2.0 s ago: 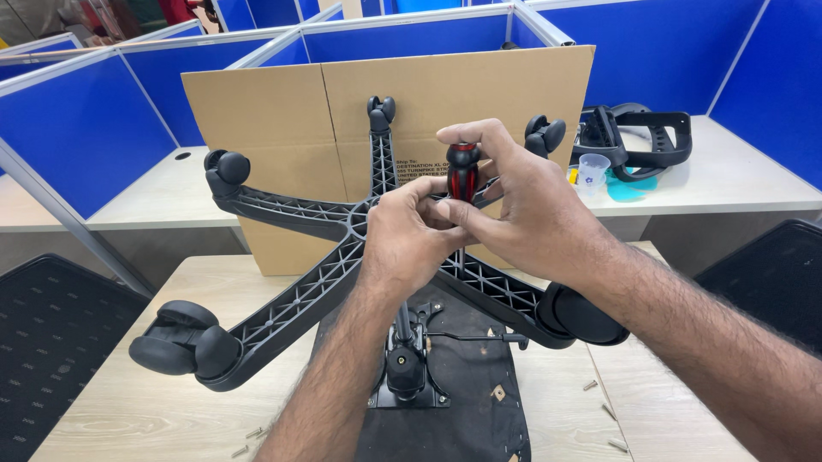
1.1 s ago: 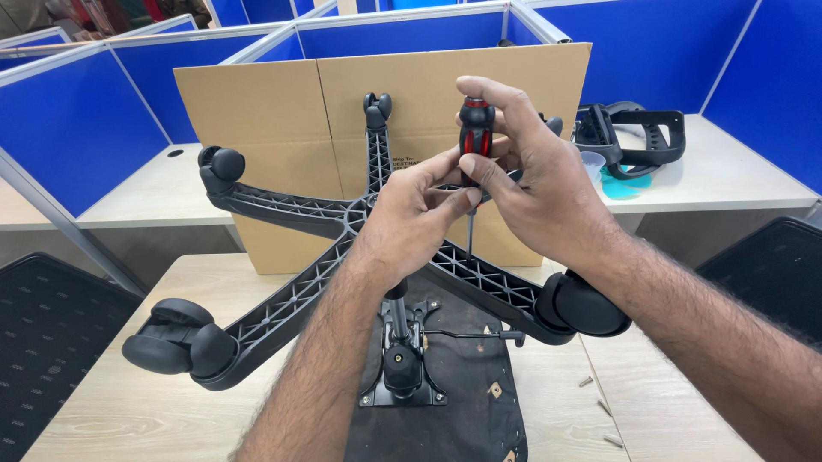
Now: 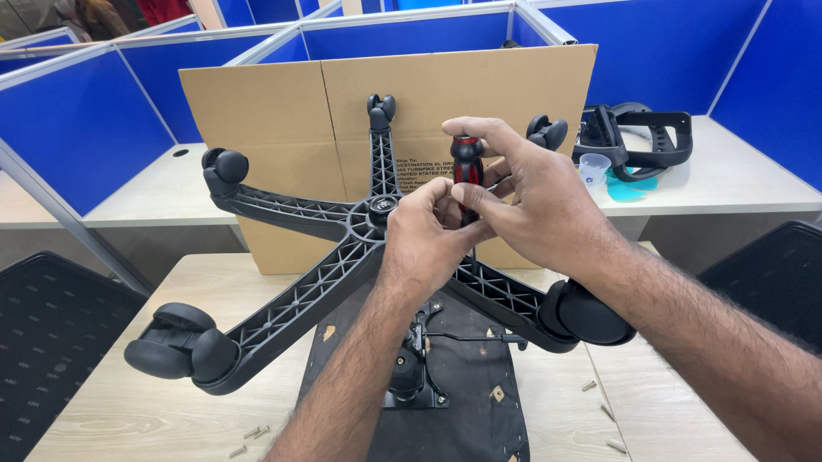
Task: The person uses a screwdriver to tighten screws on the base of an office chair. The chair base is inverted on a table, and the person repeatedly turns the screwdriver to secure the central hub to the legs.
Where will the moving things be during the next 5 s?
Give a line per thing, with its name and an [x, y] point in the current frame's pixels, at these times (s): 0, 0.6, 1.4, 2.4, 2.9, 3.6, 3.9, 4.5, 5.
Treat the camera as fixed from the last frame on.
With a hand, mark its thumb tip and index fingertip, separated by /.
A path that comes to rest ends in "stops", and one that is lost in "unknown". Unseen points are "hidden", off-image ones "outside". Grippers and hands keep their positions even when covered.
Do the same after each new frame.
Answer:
left hand: [494, 222]/[459, 222] [496, 227]/[474, 211] [497, 208]/[494, 182] [484, 211]/[475, 182] [488, 214]/[488, 193] [489, 213]/[482, 169] [494, 221]/[457, 184] [490, 216]/[468, 202] [487, 206]/[473, 199]
right hand: [460, 192]/[455, 130] [468, 189]/[461, 127] [475, 176]/[460, 122] [494, 171]/[468, 116] [470, 183]/[470, 126] [484, 176]/[468, 123] [470, 181]/[464, 129] [462, 187]/[464, 132] [466, 184]/[472, 132]

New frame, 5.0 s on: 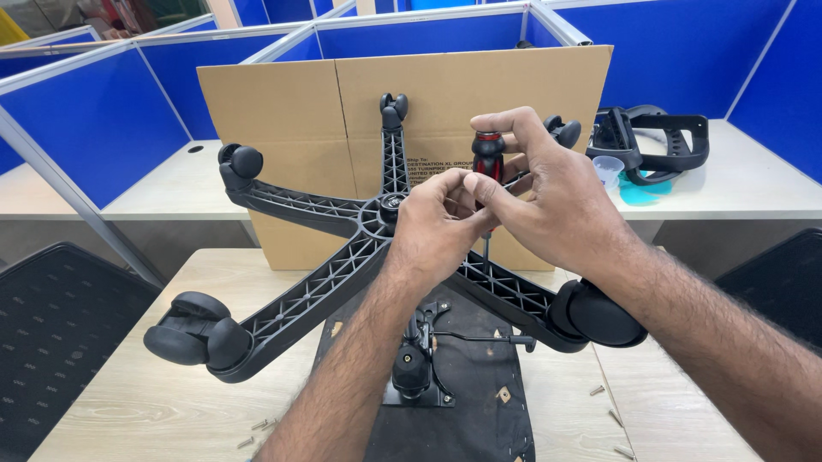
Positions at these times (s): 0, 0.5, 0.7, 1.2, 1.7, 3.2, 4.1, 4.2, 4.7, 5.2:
red and black screwdriver: [487, 182] [489, 180] [488, 178] [493, 181] [493, 180] [487, 184] [488, 184] [489, 183] [492, 182] [489, 159]
left hand: [499, 205]/[485, 197] [500, 202]/[490, 189] [500, 201]/[493, 193] [505, 205]/[488, 190] [508, 219]/[490, 206] [492, 215]/[500, 183] [509, 224]/[481, 186] [509, 215]/[485, 171] [504, 219]/[482, 161] [490, 197]/[481, 153]
right hand: [479, 182]/[486, 130] [484, 184]/[488, 123] [481, 181]/[488, 126] [482, 184]/[494, 129] [483, 185]/[496, 122] [492, 181]/[477, 117] [480, 195]/[481, 124] [479, 191]/[477, 120] [488, 186]/[482, 121] [490, 164]/[493, 86]

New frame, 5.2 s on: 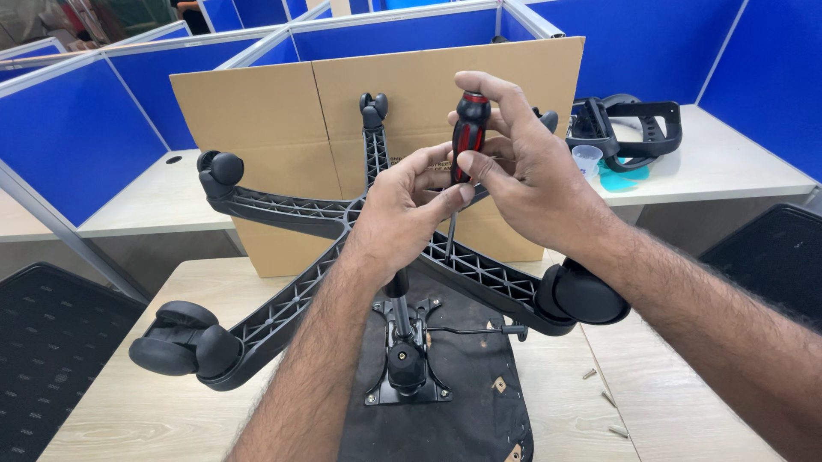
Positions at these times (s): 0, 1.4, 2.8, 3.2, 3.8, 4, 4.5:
red and black screwdriver: [465, 151] [432, 171] [442, 161] [425, 168] [445, 169] [448, 172] [440, 175]
left hand: [468, 189]/[458, 147] [448, 188]/[446, 155] [460, 194]/[456, 161] [471, 196]/[454, 179] [462, 201]/[458, 187] [466, 210]/[451, 202] [465, 214]/[446, 207]
right hand: [466, 156]/[465, 79] [433, 164]/[419, 111] [443, 159]/[423, 94] [443, 172]/[416, 100] [437, 175]/[426, 112] [437, 176]/[424, 120] [433, 173]/[418, 122]

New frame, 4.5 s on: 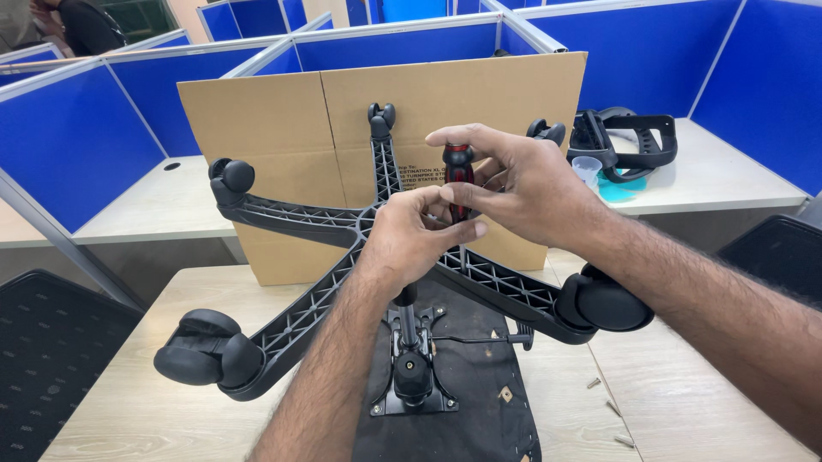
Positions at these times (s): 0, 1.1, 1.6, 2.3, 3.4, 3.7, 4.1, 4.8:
left hand: [483, 230]/[462, 223] [485, 224]/[467, 211] [474, 200]/[473, 192] [473, 207]/[462, 188] [467, 203]/[469, 180] [483, 214]/[461, 206] [468, 203]/[465, 171] [476, 207]/[473, 176]
right hand: [453, 191]/[437, 141] [457, 194]/[446, 129] [462, 192]/[452, 127] [453, 201]/[441, 127] [477, 178]/[444, 127] [461, 192]/[445, 132] [479, 181]/[444, 129] [462, 188]/[446, 131]

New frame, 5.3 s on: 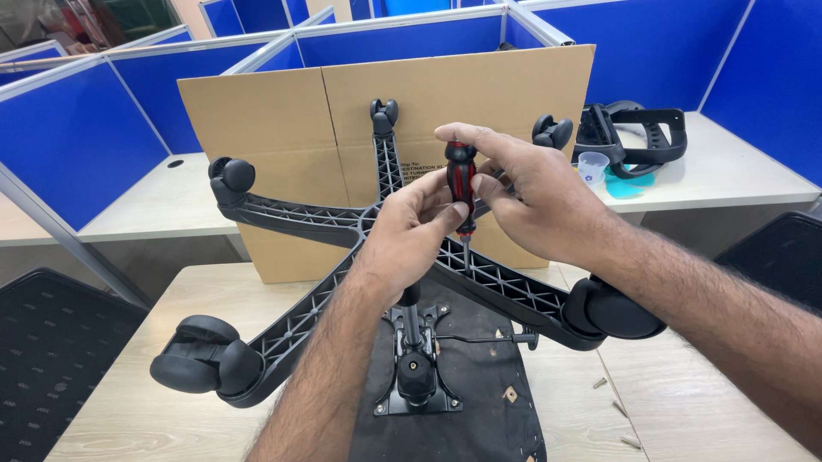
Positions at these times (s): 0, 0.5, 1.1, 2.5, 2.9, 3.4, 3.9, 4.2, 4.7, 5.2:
left hand: [466, 203]/[468, 167] [488, 209]/[492, 177] [493, 208]/[487, 174] [477, 216]/[461, 201] [476, 207]/[470, 181] [468, 204]/[477, 167] [478, 209]/[459, 183] [474, 203]/[483, 174] [482, 214]/[466, 194] [476, 209]/[468, 187]
right hand: [480, 183]/[444, 127] [467, 188]/[450, 137] [472, 187]/[447, 132] [471, 190]/[437, 137] [470, 188]/[443, 133] [468, 190]/[442, 131] [474, 190]/[444, 135] [481, 185]/[442, 139] [462, 194]/[443, 140] [489, 189]/[444, 130]

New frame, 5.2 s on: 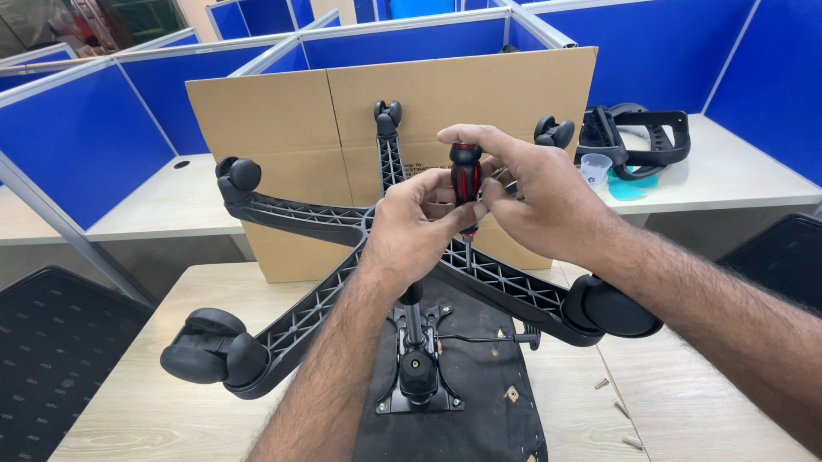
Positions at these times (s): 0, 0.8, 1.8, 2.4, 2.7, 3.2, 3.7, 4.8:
red and black screwdriver: [466, 193] [467, 192] [467, 193] [467, 192] [464, 191] [475, 179] [484, 169] [484, 184]
left hand: [480, 207]/[472, 185] [479, 202]/[469, 180] [485, 222]/[466, 208] [489, 212]/[464, 191] [478, 214]/[484, 187] [485, 211]/[489, 192] [489, 201]/[486, 176] [505, 199]/[506, 187]
right hand: [492, 186]/[448, 128] [492, 179]/[453, 134] [467, 193]/[450, 136] [471, 192]/[450, 131] [490, 185]/[447, 125] [476, 175]/[463, 115] [493, 158]/[479, 104] [482, 175]/[471, 125]

